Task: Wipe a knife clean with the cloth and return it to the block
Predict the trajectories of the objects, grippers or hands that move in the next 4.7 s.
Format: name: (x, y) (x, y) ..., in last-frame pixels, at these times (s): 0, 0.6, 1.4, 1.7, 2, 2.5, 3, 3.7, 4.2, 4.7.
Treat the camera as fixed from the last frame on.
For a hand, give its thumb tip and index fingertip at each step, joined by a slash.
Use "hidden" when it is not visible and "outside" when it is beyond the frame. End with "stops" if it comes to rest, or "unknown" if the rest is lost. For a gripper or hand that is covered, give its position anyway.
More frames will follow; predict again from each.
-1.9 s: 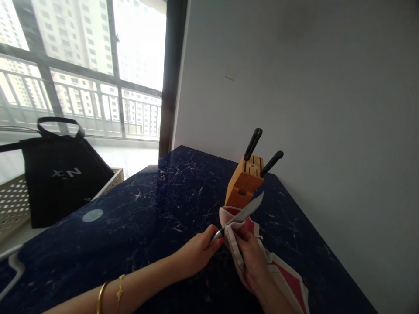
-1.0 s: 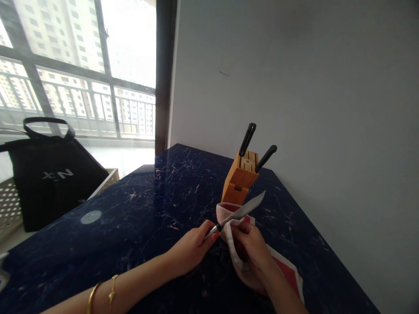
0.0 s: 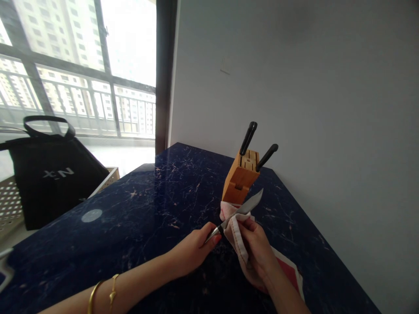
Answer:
kitchen knife with steel blade and black handle: (238, 214) (238, 213) (238, 212) (238, 212) (237, 212) (236, 215) (238, 215) (239, 217) (232, 225) (240, 216)
right hand: (234, 222)/(231, 217) (234, 222)/(231, 219) (233, 222)/(231, 219) (234, 221)/(232, 219) (235, 221)/(233, 218) (227, 225)/(224, 222) (229, 224)/(226, 223) (227, 228)/(226, 232) (240, 219)/(237, 220) (237, 220)/(234, 219)

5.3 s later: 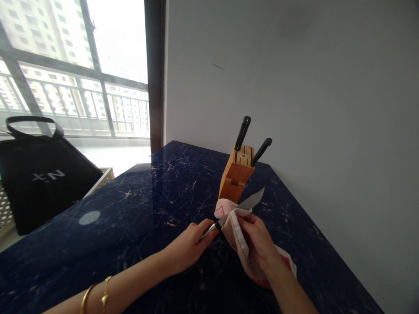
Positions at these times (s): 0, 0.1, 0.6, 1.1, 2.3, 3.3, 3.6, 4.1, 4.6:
kitchen knife with steel blade and black handle: (236, 211) (234, 211) (231, 219) (234, 214) (232, 219) stops
pink and red patterned cloth: (243, 241) (240, 242) (251, 242) (241, 241) (248, 241) (254, 238) (261, 238) (265, 239) (259, 237)
right hand: (232, 216)/(229, 215) (229, 218)/(227, 218) (247, 212)/(246, 211) (232, 216)/(230, 217) (242, 216)/(240, 214) (251, 207)/(246, 208) (260, 205)/(252, 204) (267, 206)/(261, 205) (262, 206)/(257, 206)

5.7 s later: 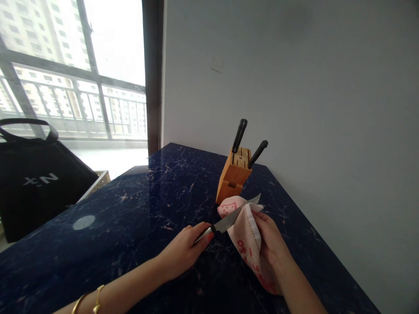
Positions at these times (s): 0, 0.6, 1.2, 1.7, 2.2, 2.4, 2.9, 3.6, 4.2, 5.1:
kitchen knife with steel blade and black handle: (228, 221) (234, 215) (231, 225) (230, 225) (227, 223) (227, 220) (230, 224) (232, 216) (232, 212) (231, 211)
pink and red patterned cloth: (249, 239) (237, 246) (256, 240) (257, 239) (244, 241) (241, 243) (250, 240) (236, 247) (233, 249) (234, 251)
left hand: (213, 234)/(214, 236) (214, 234)/(214, 240) (214, 238)/(214, 244) (213, 239)/(214, 245) (214, 236)/(214, 243) (214, 235)/(214, 242) (215, 238)/(215, 244) (214, 235)/(213, 242) (214, 238)/(216, 234) (214, 238)/(219, 233)
right hand: (246, 211)/(242, 211) (227, 221)/(223, 221) (258, 208)/(254, 207) (258, 208)/(253, 207) (241, 214)/(238, 214) (233, 217)/(230, 218) (247, 211)/(243, 210) (222, 223)/(218, 224) (219, 225)/(217, 221) (219, 227)/(217, 223)

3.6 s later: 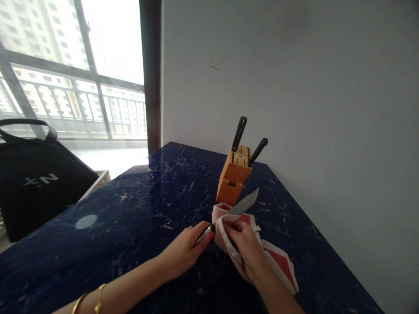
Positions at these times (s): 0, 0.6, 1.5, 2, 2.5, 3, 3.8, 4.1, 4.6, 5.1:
kitchen knife with steel blade and black handle: (231, 215) (232, 211) (231, 210) (228, 207) (228, 222) (228, 225) (233, 229) (233, 230) (227, 222) (225, 220)
pink and red patterned cloth: (236, 246) (232, 248) (234, 250) (234, 252) (242, 244) (245, 243) (259, 240) (260, 240) (242, 242) (239, 243)
left hand: (213, 234)/(212, 241) (213, 237)/(216, 233) (214, 237)/(218, 232) (213, 233)/(218, 230) (215, 239)/(219, 242) (216, 240)/(218, 245) (215, 242)/(213, 252) (215, 244)/(214, 252) (214, 237)/(213, 245) (214, 236)/(215, 244)
right hand: (221, 222)/(218, 223) (218, 224)/(216, 220) (219, 226)/(217, 222) (221, 227)/(219, 220) (237, 214)/(234, 213) (242, 212)/(238, 209) (264, 205)/(257, 205) (264, 205)/(256, 204) (238, 213)/(236, 210) (234, 214)/(233, 212)

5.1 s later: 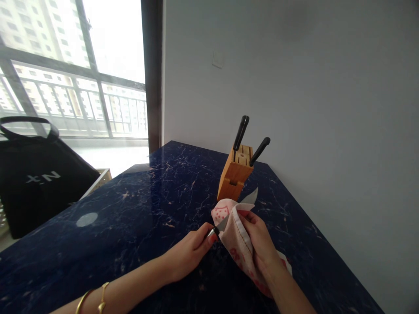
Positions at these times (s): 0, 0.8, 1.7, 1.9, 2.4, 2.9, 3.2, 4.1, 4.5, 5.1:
kitchen knife with steel blade and black handle: (227, 219) (230, 207) (229, 207) (228, 207) (227, 204) (227, 204) (236, 213) (232, 218) (236, 216) (235, 216)
pink and red patterned cloth: (241, 242) (232, 246) (232, 248) (232, 248) (235, 247) (237, 245) (234, 246) (243, 240) stops
left hand: (216, 234)/(217, 242) (214, 231)/(216, 235) (215, 236)/(217, 231) (215, 235)/(218, 229) (212, 227)/(217, 228) (211, 226)/(208, 224) (209, 231)/(211, 229) (214, 235)/(217, 233) stops
right hand: (236, 213)/(234, 211) (221, 222)/(217, 216) (218, 226)/(216, 217) (218, 226)/(216, 216) (221, 224)/(220, 215) (228, 218)/(225, 212) (222, 222)/(221, 217) (239, 211)/(235, 208) (235, 213)/(232, 213) (236, 212)/(231, 211)

